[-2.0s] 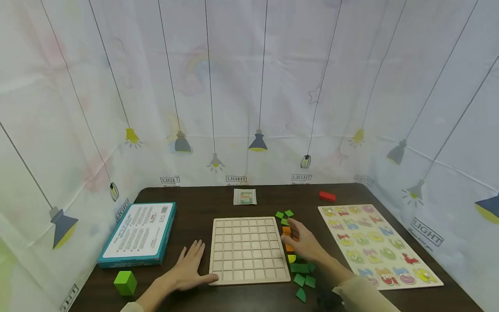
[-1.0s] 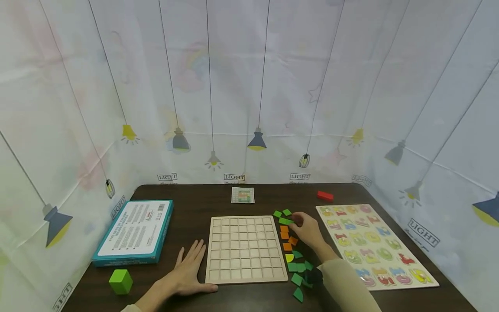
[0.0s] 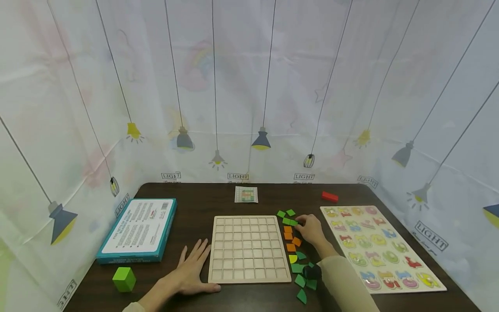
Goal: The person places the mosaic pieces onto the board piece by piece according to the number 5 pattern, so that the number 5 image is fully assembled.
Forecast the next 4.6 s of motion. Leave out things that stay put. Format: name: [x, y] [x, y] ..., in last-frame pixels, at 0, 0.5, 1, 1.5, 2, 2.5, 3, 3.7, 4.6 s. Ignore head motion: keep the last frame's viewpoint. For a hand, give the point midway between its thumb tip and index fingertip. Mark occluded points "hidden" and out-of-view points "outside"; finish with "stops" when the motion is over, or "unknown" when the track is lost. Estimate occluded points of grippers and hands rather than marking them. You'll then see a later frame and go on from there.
light green square tile: [293, 223] [294, 222] [280, 219] [268, 220] [264, 223] [263, 226] stops
right hand: [302, 222] [303, 220] [290, 217] [277, 217] [274, 221] [272, 224] [273, 225] [274, 221] [300, 211]

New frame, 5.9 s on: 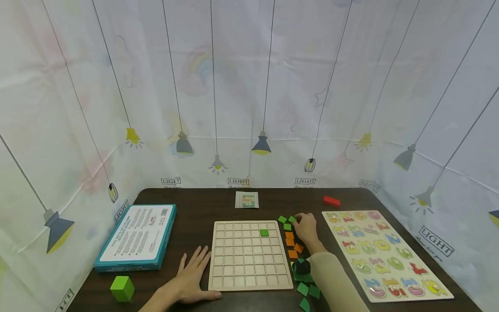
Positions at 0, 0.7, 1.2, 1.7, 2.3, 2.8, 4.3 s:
light green square tile: [292, 219] [292, 217] [278, 217] [265, 222] [256, 226] [256, 229] [256, 232]
right hand: [302, 217] [300, 215] [286, 215] [273, 220] [265, 223] [265, 226] [271, 217]

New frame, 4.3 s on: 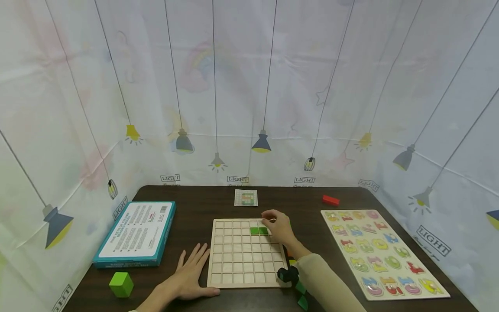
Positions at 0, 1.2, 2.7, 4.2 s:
light green square tile: hidden [281, 217] [273, 214] [248, 227]
right hand: [270, 216] [289, 213] [280, 210] [256, 221]

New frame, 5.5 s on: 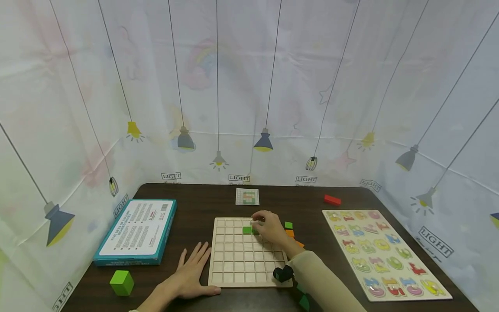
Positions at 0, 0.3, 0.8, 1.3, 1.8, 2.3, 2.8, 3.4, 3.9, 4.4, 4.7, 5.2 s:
right hand: [261, 218] [270, 215] [287, 216] [296, 224] [299, 236] [305, 246] stops

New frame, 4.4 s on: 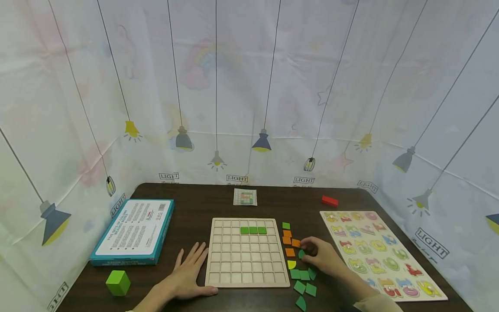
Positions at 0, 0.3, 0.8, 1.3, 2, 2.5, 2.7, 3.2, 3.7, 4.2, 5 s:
dark green quarter-circle tile: [302, 254] [300, 254] [299, 253] [291, 246] [260, 232] [244, 229] [240, 229] [236, 230] stops
right hand: [307, 248] [305, 249] [305, 249] [298, 241] [265, 227] [253, 223] [248, 224] [245, 226] [244, 227] [251, 222] [283, 218]

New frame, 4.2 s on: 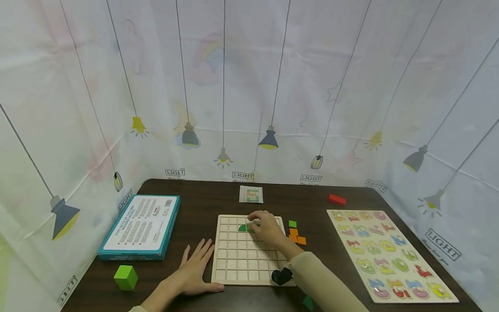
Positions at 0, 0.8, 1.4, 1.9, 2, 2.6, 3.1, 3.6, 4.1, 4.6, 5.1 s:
orange square tile: [302, 240] [302, 240] [302, 240] [302, 240] [302, 240] [302, 240] [300, 237] [279, 229] [263, 231] [246, 235] [243, 236]
right hand: [257, 220] [290, 216] [302, 224] [306, 233] [306, 235] [309, 236] [307, 232] [288, 225] [272, 226] [255, 229] [252, 230]

